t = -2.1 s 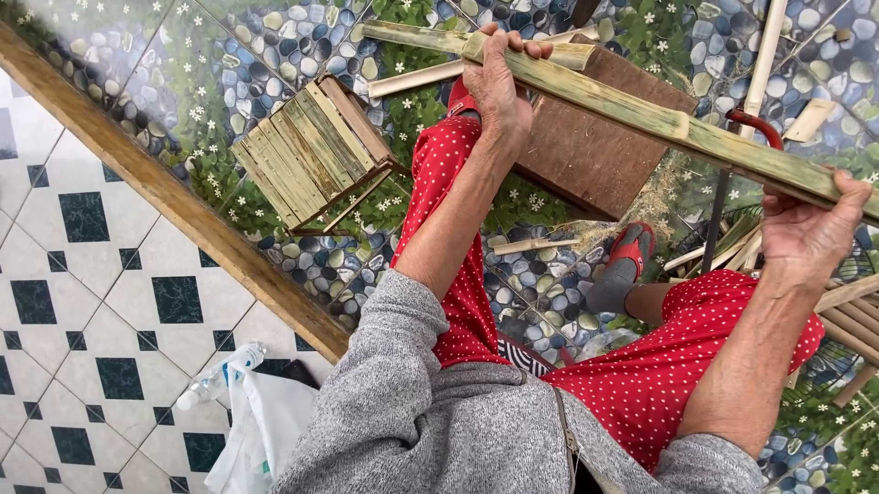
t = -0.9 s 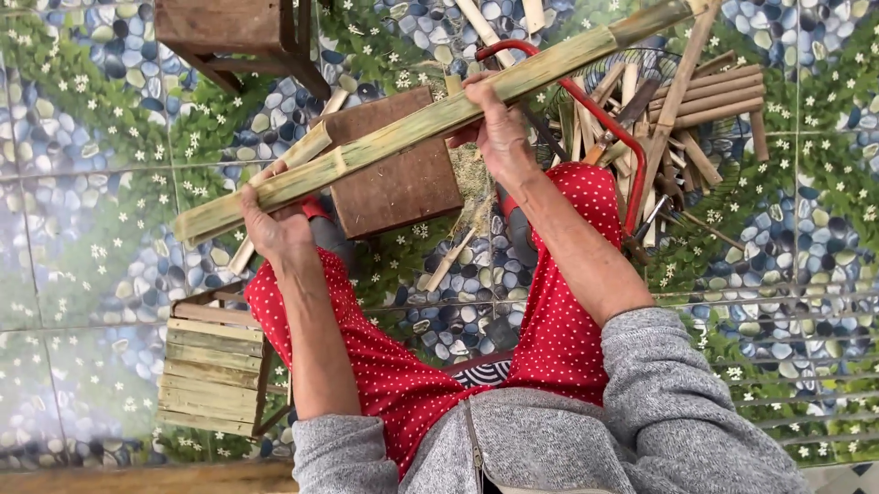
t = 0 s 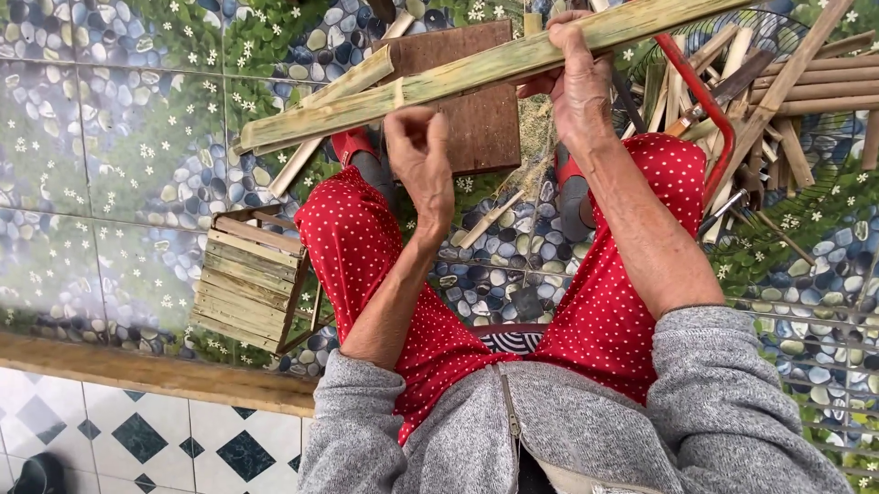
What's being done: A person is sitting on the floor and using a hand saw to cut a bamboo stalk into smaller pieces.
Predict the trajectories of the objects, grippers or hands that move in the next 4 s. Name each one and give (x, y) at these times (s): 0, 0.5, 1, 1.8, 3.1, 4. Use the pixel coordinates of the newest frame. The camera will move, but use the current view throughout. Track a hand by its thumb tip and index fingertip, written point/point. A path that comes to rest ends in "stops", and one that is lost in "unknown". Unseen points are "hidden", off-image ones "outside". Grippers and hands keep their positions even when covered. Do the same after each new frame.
long green bamboo stalk: (488, 71) (490, 79) (492, 83) (454, 129) (463, 136) (472, 138)
flat split bamboo slat: (460, 74) (472, 81) (476, 87) (435, 133) (444, 140) (443, 149)
left hand: (434, 118)/(424, 115) (488, 103)/(468, 69) (483, 112)/(458, 89) (463, 146)/(442, 123) (459, 154)/(452, 121) (280, 181)/(267, 174)
right hand: (555, 37)/(557, 26) (520, 50)/(525, 39) (506, 76)/(495, 67) (533, 163)/(497, 118) (489, 126)/(483, 113) (509, 136)/(497, 111)

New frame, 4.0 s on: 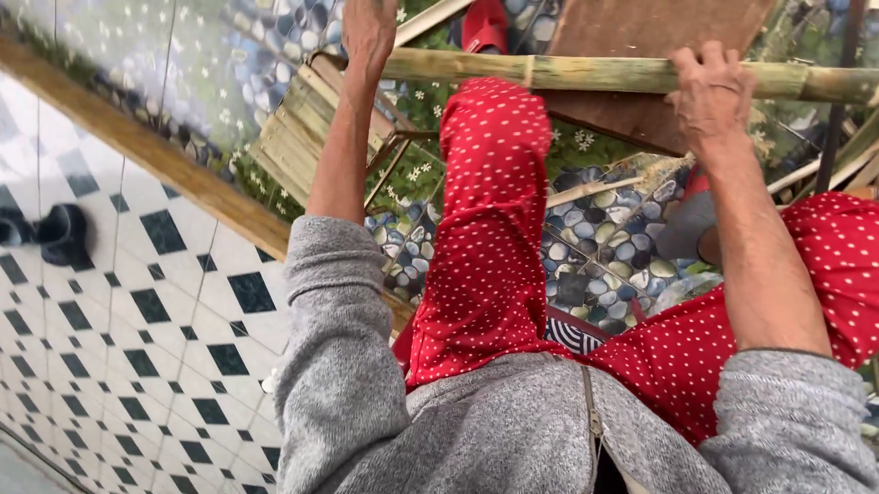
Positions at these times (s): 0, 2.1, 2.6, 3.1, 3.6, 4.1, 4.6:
long green bamboo stalk: (625, 74) (606, 63) (643, 61) (659, 53) (670, 57) (642, 53) (626, 44)
flat split bamboo slat: (584, 71) (569, 61) (599, 55) (619, 53) (632, 54) (597, 49) (574, 45)
red bow saw: (841, 69) (841, 69) (841, 69) (841, 69) outside outside outside
left hand: (386, 19)/(374, 4) (608, 45)/(588, 24) (667, 83)/(704, 6) (671, 77)/(708, 22) (680, 76)/(715, 21) (658, 79)/(706, 20) (663, 78)/(712, 17)
right hand: (666, 92)/(674, 54) (666, 77)/(667, 56) (640, 76)/(679, 44) outside (775, 275)/(791, 284) (858, 246)/(853, 244) outside

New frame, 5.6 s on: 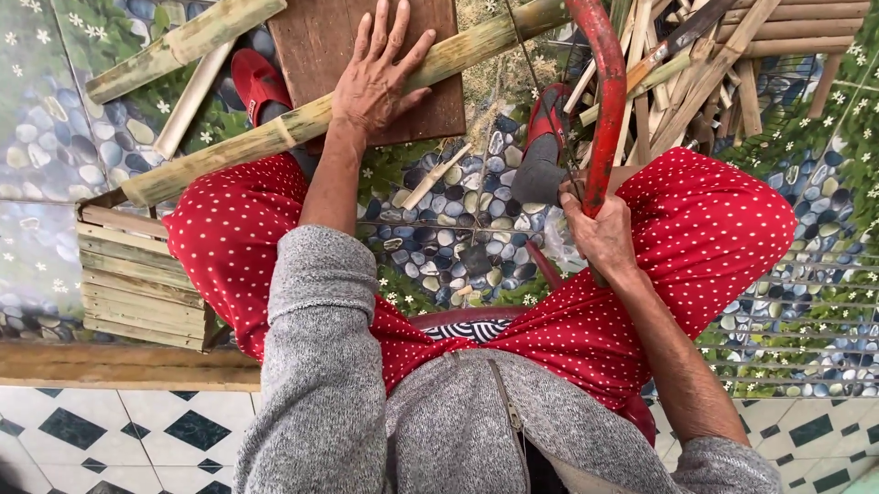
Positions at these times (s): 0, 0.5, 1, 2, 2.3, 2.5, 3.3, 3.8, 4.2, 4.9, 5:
red bow saw: (607, 75) (607, 76) (598, 71) (590, 60) (561, 45) (589, 64) (556, 37) (585, 62) (574, 63) (572, 63) (585, 85)
right hand: (565, 196)/(567, 211) (551, 176)/(550, 184) (546, 170)/(547, 175) (544, 156)/(548, 166) (529, 113)/(534, 125) (545, 157)/(545, 162) (521, 101)/(525, 112) (534, 158)/(537, 165) (538, 144)/(548, 160) (537, 144)/(541, 151) (547, 178)/(545, 180)

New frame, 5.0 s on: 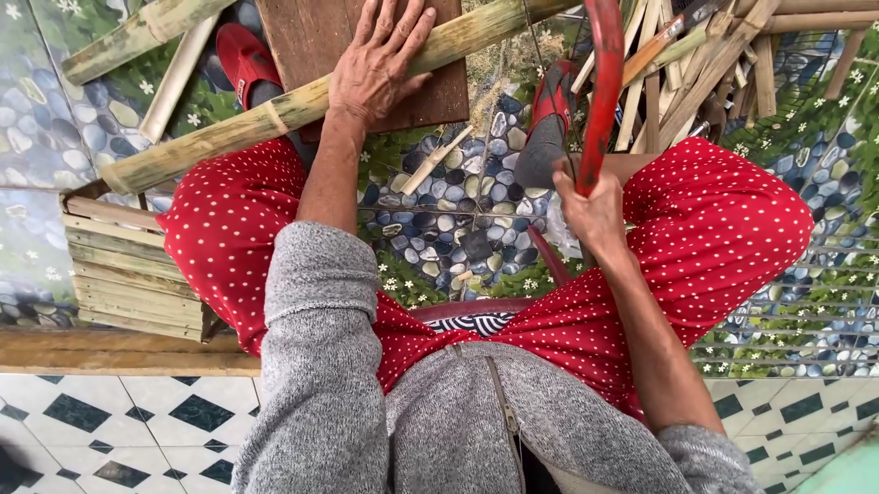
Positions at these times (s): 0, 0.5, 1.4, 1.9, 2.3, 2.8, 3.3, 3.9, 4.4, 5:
long green bamboo stalk: (360, 80) (363, 80) (379, 70) (376, 68) (376, 71) (394, 60) (445, 53) (425, 62) (414, 76) (424, 66)
flat split bamboo slat: (316, 99) (318, 98) (331, 94) (327, 89) (329, 94) (346, 83) (372, 65) (365, 70) (319, 74) (289, 72)
red bow saw: (606, 66) (595, 38) (819, 28) (730, 55) (651, 50) stops
left hand: (432, 69)/(433, 7) (432, 69)/(433, 6) (432, 72)/(409, 26) (428, 75)/(408, 39) (431, 74)/(407, 40) (428, 71)/(418, 37) (431, 52)/(420, 24) (443, 47)/(428, 24) (337, 37)/(364, 7) (352, 59)/(359, 42)
right hand: (559, 165)/(557, 167) (544, 120)/(547, 136) (757, 5)/(725, 17) (688, 122)/(696, 124) (769, 49)/(758, 36) (513, 136)/(498, 85) (477, 118)/(468, 54) (481, 110)/(449, 61) (461, 118)/(434, 58) (459, 125)/(423, 57)

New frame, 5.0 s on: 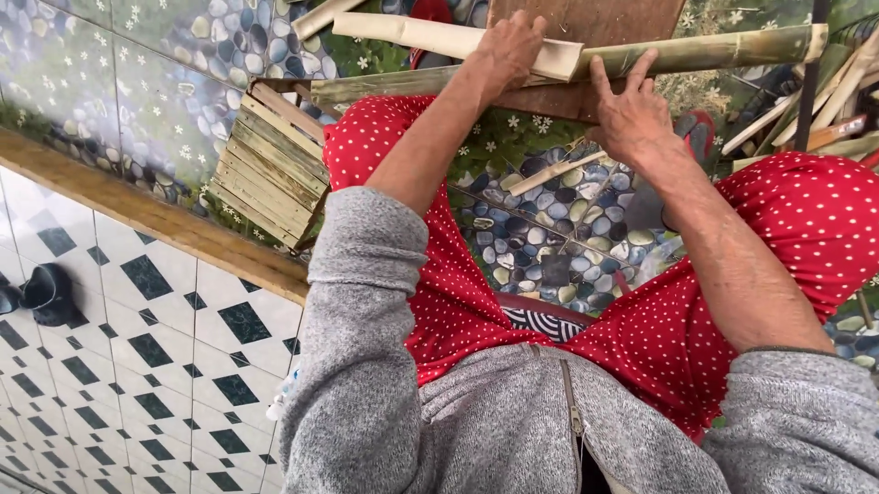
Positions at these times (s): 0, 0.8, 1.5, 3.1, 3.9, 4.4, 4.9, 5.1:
long green bamboo stalk: (591, 66) (566, 68) (574, 65) (585, 74) (594, 74) (603, 67) (600, 65) (596, 66)
flat split bamboo slat: (460, 41) (442, 15) (442, 26) hidden hidden (508, 41) (507, 31) (515, 35)
left hand: (518, 47)/(531, 35) (500, 4)/(502, 1) (513, 13)/(507, 7) unknown
right hand: (598, 130)/(594, 58) (587, 136)/(592, 60) (588, 132)/(594, 58) (613, 121)/(600, 68) (622, 128)/(601, 69) (606, 137)/(597, 89) (621, 97)/(632, 105) (635, 97)/(633, 90)

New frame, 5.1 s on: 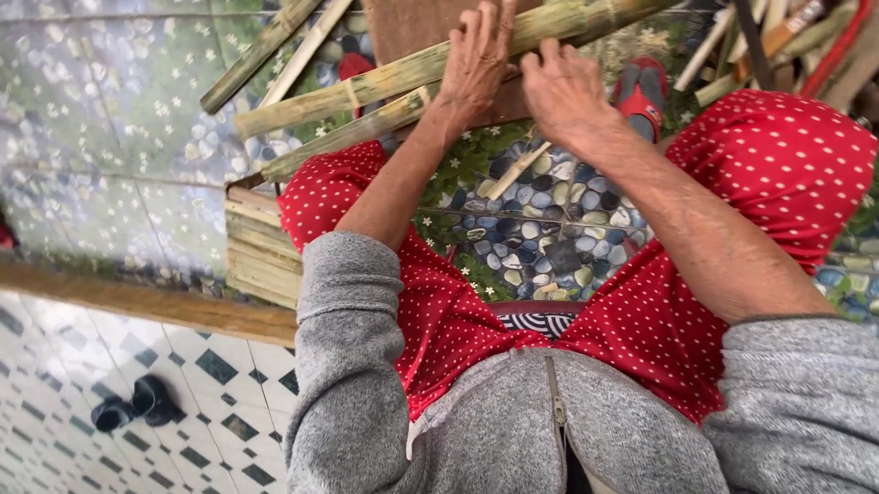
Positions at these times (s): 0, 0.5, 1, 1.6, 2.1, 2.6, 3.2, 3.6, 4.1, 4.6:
flat split bamboo slat: (419, 69) (422, 67) (427, 70) (430, 61) (428, 67) (426, 78) (399, 70) (421, 91) (425, 73) (428, 75)
left hand: (507, 59)/outside (465, 56)/(498, 14) (482, 47)/(504, 8) (495, 32)/(498, 2) (494, 32)/(509, 4) (502, 75)/(505, 35) (478, 26)/(496, 15) (496, 53)/(510, 13) (503, 79)/(499, 22) (503, 58)/(511, 18)
right hand: (543, 85)/(540, 79) (542, 111)/(518, 82) (539, 119)/(509, 84) (524, 88)/(518, 65) (525, 101)/(511, 75) (504, 120)/(512, 86) (521, 120)/(491, 83) (524, 121)/(498, 93) (516, 132)/(502, 97) (515, 125)/(518, 92)

